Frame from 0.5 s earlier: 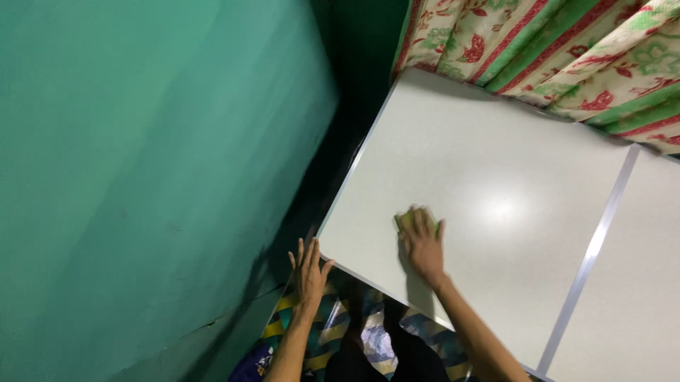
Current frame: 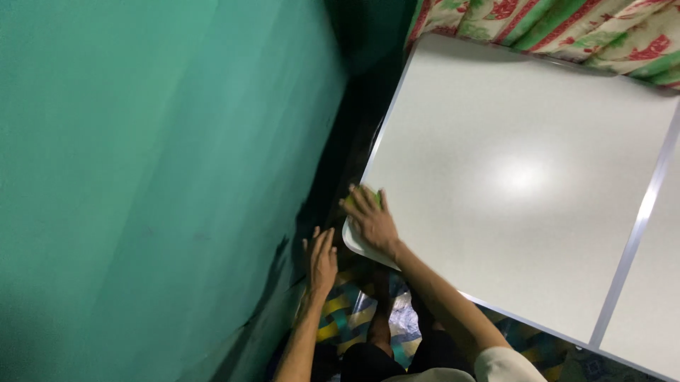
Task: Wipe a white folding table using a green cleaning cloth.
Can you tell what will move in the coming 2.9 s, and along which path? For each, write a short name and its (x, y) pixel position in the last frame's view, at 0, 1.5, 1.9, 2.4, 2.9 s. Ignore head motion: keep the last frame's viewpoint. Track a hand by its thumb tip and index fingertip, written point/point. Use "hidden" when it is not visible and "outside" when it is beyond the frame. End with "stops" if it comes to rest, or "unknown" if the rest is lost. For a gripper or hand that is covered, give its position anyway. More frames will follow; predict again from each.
green cleaning cloth: (362, 199) (360, 208) (434, 262) (389, 232) (535, 285)
left hand: (335, 247)/(333, 228) (332, 229)/(317, 205) (331, 229)/(319, 202) (339, 228)/(340, 214) (346, 227)/(340, 211)
right hand: (350, 220)/(341, 199) (344, 222)/(338, 202) (414, 272)/(417, 250) (370, 243)/(372, 221) (512, 283)/(530, 265)

